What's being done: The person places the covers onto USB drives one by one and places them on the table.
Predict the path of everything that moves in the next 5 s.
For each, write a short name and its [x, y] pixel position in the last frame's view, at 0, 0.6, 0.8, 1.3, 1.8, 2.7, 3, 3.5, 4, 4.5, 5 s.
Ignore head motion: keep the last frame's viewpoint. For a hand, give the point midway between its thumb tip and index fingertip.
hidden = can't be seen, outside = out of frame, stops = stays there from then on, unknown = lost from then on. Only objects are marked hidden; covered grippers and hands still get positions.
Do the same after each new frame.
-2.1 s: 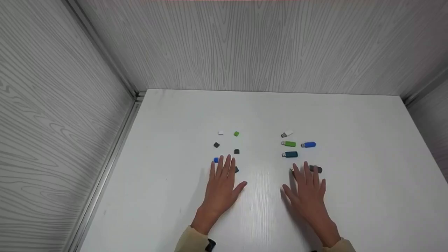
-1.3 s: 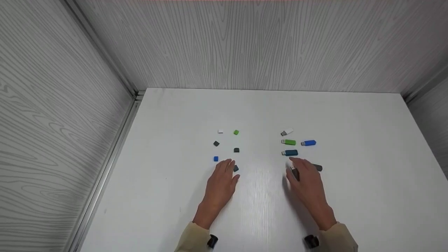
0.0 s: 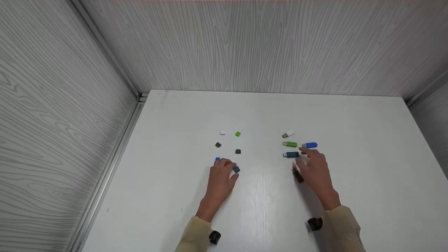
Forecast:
right hand: [296, 151] [296, 150] [296, 150] [295, 150] [294, 150] [293, 154] [293, 155] [294, 156] [293, 157] stops

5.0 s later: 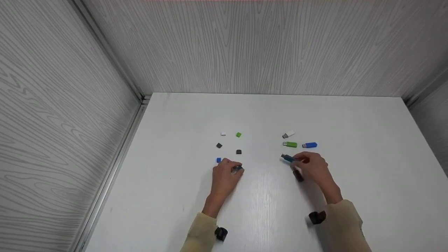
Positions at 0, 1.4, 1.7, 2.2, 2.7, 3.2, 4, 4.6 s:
teal USB cap: [238, 168] [242, 168] [244, 170] [245, 171] [246, 173] [248, 175] [254, 177] [256, 178]
teal USB drive: [288, 158] [276, 168] [276, 170] [276, 171] [274, 173] [272, 176] [268, 177] [265, 179]
left hand: [240, 164] [241, 165] [242, 167] [243, 168] [244, 170] [246, 172] [251, 173] [253, 175]
right hand: [290, 158] [278, 166] [278, 168] [278, 169] [277, 171] [274, 174] [270, 175] [268, 176]

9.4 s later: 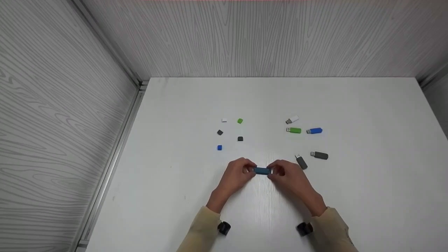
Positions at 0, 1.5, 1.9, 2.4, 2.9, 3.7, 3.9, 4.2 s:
left hand: [252, 166] [248, 155] [242, 148] [239, 144] [240, 141] [236, 134] stops
right hand: [266, 169] [274, 161] [283, 159] [290, 159] [294, 160] [299, 161] stops

